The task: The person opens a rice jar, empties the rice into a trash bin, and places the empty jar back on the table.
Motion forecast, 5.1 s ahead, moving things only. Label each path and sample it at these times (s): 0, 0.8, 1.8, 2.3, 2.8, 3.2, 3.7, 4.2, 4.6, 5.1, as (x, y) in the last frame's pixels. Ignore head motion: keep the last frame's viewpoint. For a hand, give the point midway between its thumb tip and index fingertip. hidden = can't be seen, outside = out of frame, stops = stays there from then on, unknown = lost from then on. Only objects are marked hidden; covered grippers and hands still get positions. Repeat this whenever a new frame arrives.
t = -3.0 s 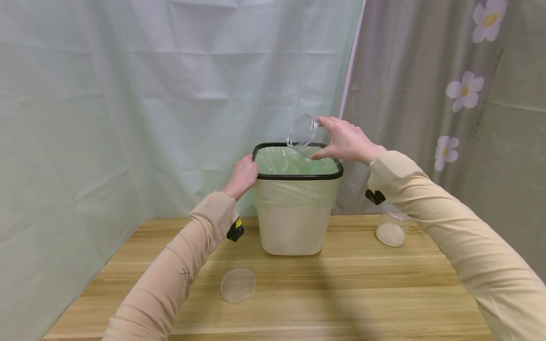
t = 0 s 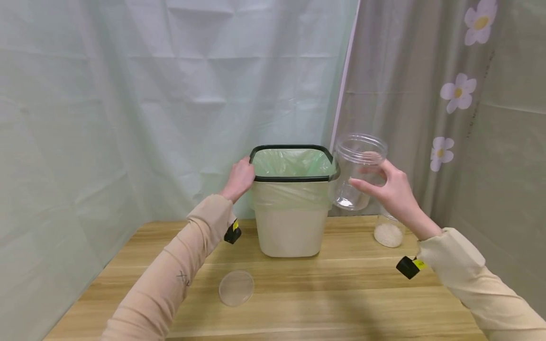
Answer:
open clear plastic jar: (357, 171) (340, 208) (324, 244) (321, 253) (319, 261) stops
right hand: (348, 169) (332, 207) (316, 241) (313, 252) (311, 259) (311, 263) (312, 264) (313, 261) (318, 262) (341, 255)

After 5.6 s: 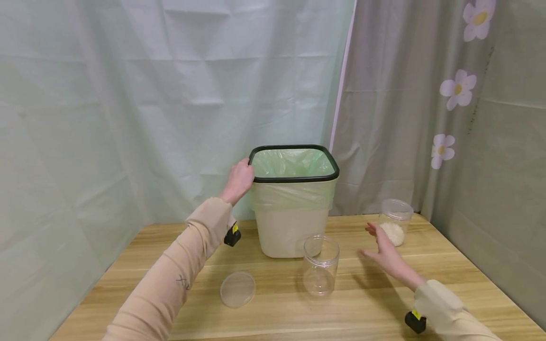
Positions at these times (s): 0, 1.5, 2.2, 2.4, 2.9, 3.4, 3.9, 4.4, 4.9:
lidded clear jar of rice: (393, 223) (393, 223) (394, 221) (393, 221) (394, 221) (393, 220) (396, 220) (392, 215) (384, 209)
right hand: (356, 237) (394, 214) (391, 218) (390, 220) (389, 219) (389, 220) (392, 219) (387, 213) (376, 207)

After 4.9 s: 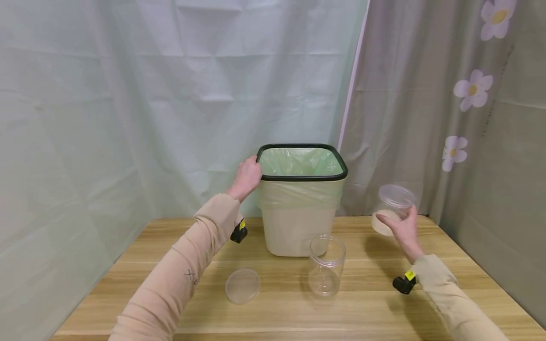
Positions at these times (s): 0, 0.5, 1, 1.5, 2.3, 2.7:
lidded clear jar of rice: (392, 210) (386, 204) (380, 203) (378, 202) (368, 204) hidden
right hand: (384, 208) (376, 202) (372, 201) (369, 199) (358, 202) unknown

